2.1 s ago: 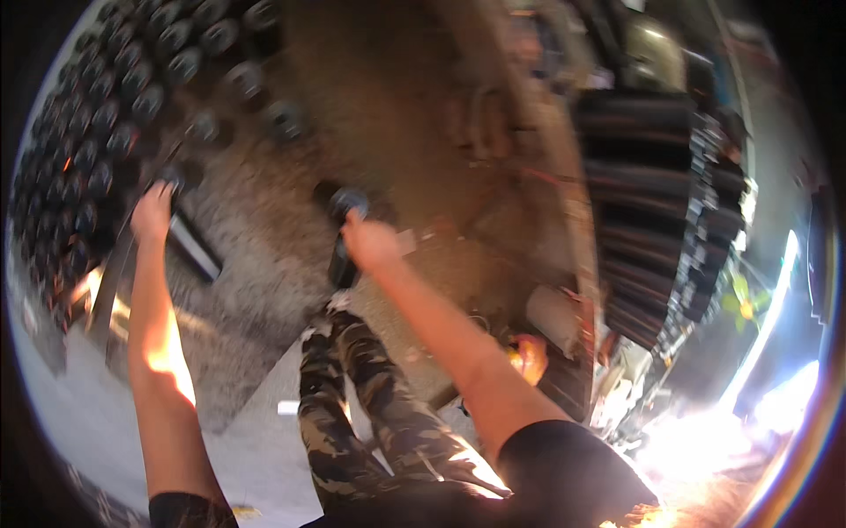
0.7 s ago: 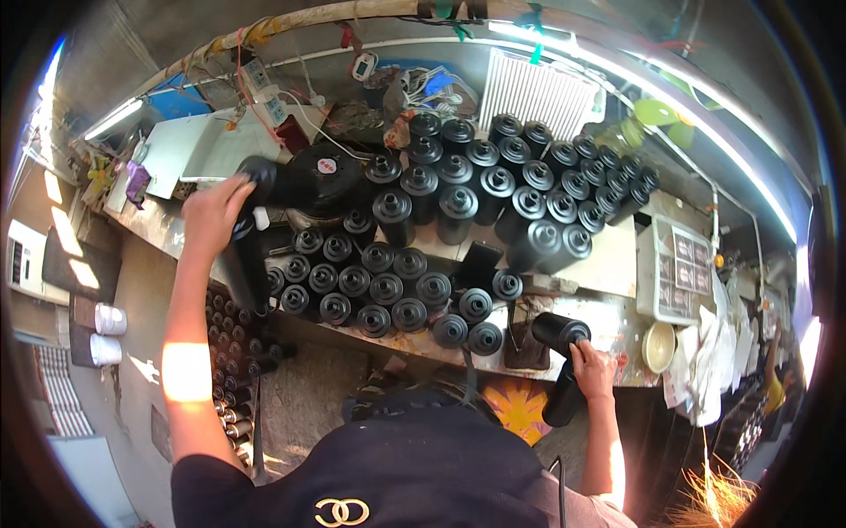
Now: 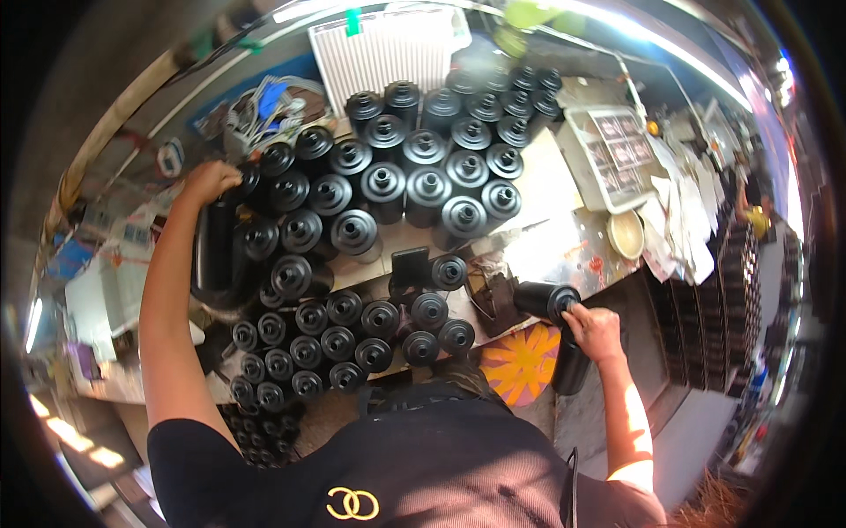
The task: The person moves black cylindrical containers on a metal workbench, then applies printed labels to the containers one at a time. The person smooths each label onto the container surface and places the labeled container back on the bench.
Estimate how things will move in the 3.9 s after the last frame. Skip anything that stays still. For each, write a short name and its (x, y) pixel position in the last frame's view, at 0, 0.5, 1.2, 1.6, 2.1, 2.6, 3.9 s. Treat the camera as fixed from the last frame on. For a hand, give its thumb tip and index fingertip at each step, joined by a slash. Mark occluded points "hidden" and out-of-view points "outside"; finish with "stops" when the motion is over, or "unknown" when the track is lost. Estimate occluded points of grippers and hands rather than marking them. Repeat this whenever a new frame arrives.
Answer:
black cylindrical container: (249, 182) (249, 180) (217, 207) (233, 203) stops
black cylindrical container: (215, 251) (219, 250) (218, 279) (226, 319) (295, 312) (339, 273) (353, 278)
black cylindrical container: (546, 300) (527, 250) (413, 234) (411, 244) (398, 234) (399, 224) (399, 224)
black cylindrical container: (571, 363) (574, 316) (499, 278) (505, 266) (490, 259) (489, 265) (473, 327)
left hand: (237, 182)/(233, 181) (234, 185)/(234, 177) (199, 213)/(198, 206) (194, 278)/(187, 271) (308, 330)/(286, 301) (352, 293)/(344, 273) (349, 301)/(368, 282)
right hand: (568, 315)/(581, 320) (553, 263)/(569, 265) (437, 243)/(449, 237) (448, 245)/(442, 241) (421, 222)/(425, 220) (425, 225)/(426, 215) (468, 296)/(467, 285)

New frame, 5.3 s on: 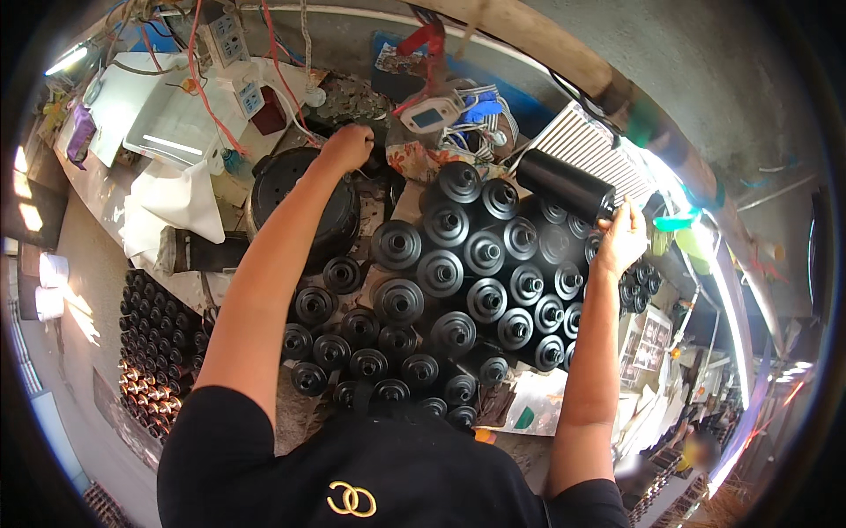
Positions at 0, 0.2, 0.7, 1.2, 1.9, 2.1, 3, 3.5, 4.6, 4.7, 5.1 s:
black cylindrical container: (370, 161) hidden hidden hidden (376, 161) (383, 200) (179, 367) (207, 289) hidden hidden hidden
black cylindrical container: (566, 185) (553, 181) (541, 185) (529, 179) (529, 179) (529, 179) (529, 179) hidden hidden hidden hidden
left hand: (371, 147)/(369, 143) (366, 132)/(357, 123) (360, 122)/(341, 115) (353, 119)/(346, 123) (375, 153)/(384, 148) (367, 186)/(388, 176) (150, 346)/(149, 334) (222, 287)/(230, 277) (204, 375)/(201, 368) (204, 369)/(201, 362) (204, 358)/(198, 351)
right hand: (625, 204)/(623, 196) (598, 171)/(597, 167) (552, 187)/(554, 172) (563, 266)/(564, 247) (555, 348)/(558, 335) (546, 367)/(548, 358) (464, 435)/(457, 434) (414, 462)/(407, 457) (237, 362)/(229, 359) (234, 356)/(226, 351) (239, 355)/(239, 349)

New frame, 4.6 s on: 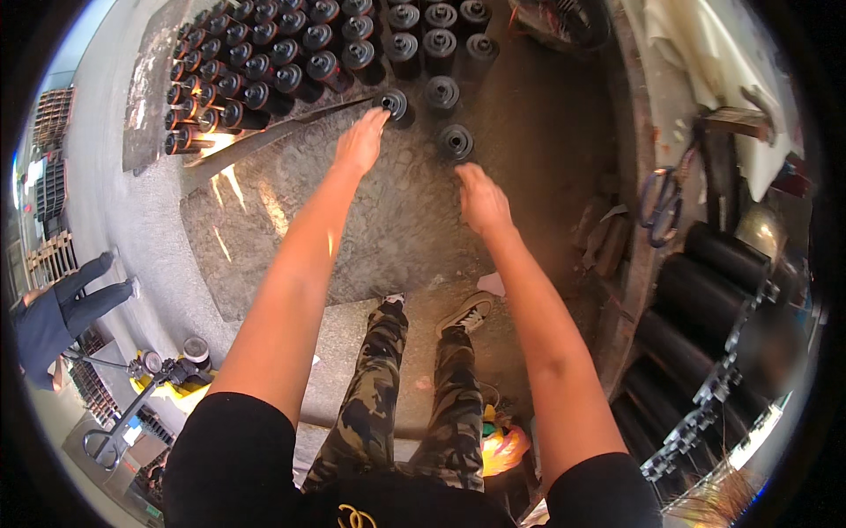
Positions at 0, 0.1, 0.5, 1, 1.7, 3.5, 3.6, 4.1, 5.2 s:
black cylindrical container: (394, 107) (394, 107) (398, 121) (407, 161) (435, 442) (536, 526) outside (574, 510) (595, 505)
black cylindrical container: (442, 96) (442, 96) (442, 96) (438, 104) (522, 422) outside outside outside (583, 512)
black cylindrical container: (455, 143) (455, 143) (460, 158) (476, 323) outside (612, 495) stops
left hand: (380, 128)/(387, 116) (383, 121)/(389, 109) (402, 112)/(405, 94) (431, 109)/(422, 106) (503, 421)/(510, 410) outside outside outside outside
right hand: (467, 188)/(460, 169) (459, 171)/(455, 151) (456, 173)/(465, 169) (474, 342)/(480, 341) outside outside outside outside outside

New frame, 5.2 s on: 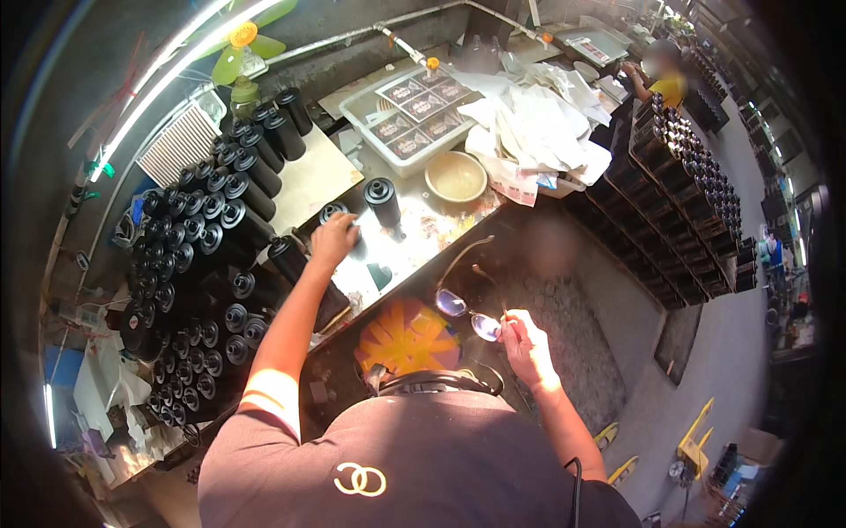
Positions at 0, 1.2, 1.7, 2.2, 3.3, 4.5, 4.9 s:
eyeglasses: (469, 313) (615, 403) hidden hidden hidden hidden hidden
printed label sheet: (426, 95) (426, 95) (426, 95) (426, 95) (421, 91) (436, 193) (404, 154)
left hand: (357, 233)/(359, 218) outside unknown
right hand: (504, 325)/(506, 319) (689, 343)/(709, 304) unknown

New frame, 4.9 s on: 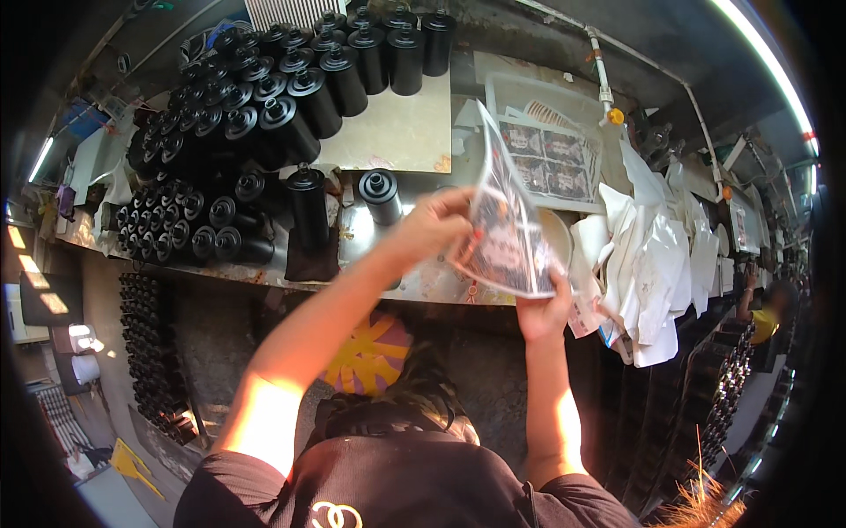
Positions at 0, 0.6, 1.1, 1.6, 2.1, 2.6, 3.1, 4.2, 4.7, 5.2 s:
black cylindrical container: (448, 214) (448, 214) (448, 214) (448, 214) (448, 214) (448, 214) (448, 214) (439, 194) stops
printed label sheet: (505, 218) (400, 136) (398, 144) stops
stack of printed label sheets: (549, 162) (549, 162) (549, 162) (549, 162) (547, 164) (562, 175) (556, 166) (548, 165) (554, 176) (579, 176)
striped decal sheet: (549, 114) (549, 114) (549, 114) (549, 114) (549, 114) (563, 119) (555, 114) (566, 134) (570, 139) (577, 146)
left hand: (461, 230)/(487, 197) (336, 155)/(335, 145) (405, 198)/(405, 170) (472, 285)/(481, 265) unknown
right hand: (552, 266)/(540, 247) (468, 173)/(465, 173) (584, 179)/(583, 179) (580, 184)/(582, 185) (589, 208)/(594, 213) (602, 204)/(604, 212) (591, 190)/(591, 195) (588, 181)/(592, 180) (601, 162)/(603, 154) (640, 163)/(642, 150)

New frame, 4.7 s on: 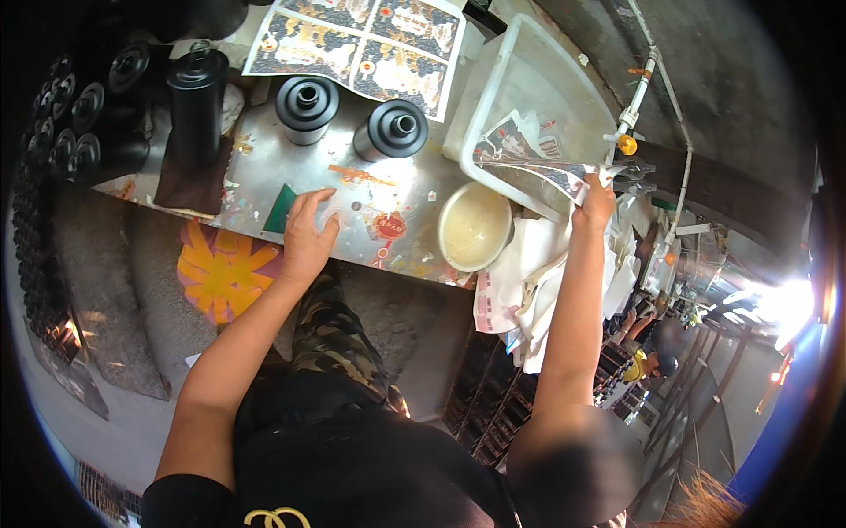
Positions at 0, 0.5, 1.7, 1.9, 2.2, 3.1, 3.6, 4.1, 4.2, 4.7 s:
stack of printed label sheets: (531, 161) (584, 209) (364, 220) (367, 223) (371, 222) (425, 252) (408, 203) (391, 31) stops
striped decal sheet: (573, 137) (598, 173) (457, 204) (457, 206) (458, 207) (364, 198) (415, 255) (386, 229) (400, 236) (406, 248)
left hand: (334, 218)/(331, 192) (387, 189)/(414, 214) (304, 184)/(302, 170) (308, 191)/(309, 184) (316, 203)/(313, 196) (389, 281)/(409, 266) (520, 123)/(525, 83) (301, 155)/(301, 144) (307, 179)/(303, 167) (365, 172)/(355, 171)
right hand: (587, 175)/(593, 168) (653, 242)/(661, 230) (417, 266)/(422, 259) (419, 264)/(421, 258) (420, 264)/(421, 259) (415, 274)/(416, 259) (413, 269)/(419, 257) (424, 266)/(428, 258) (439, 272)/(443, 264) (445, 299)/(450, 283)

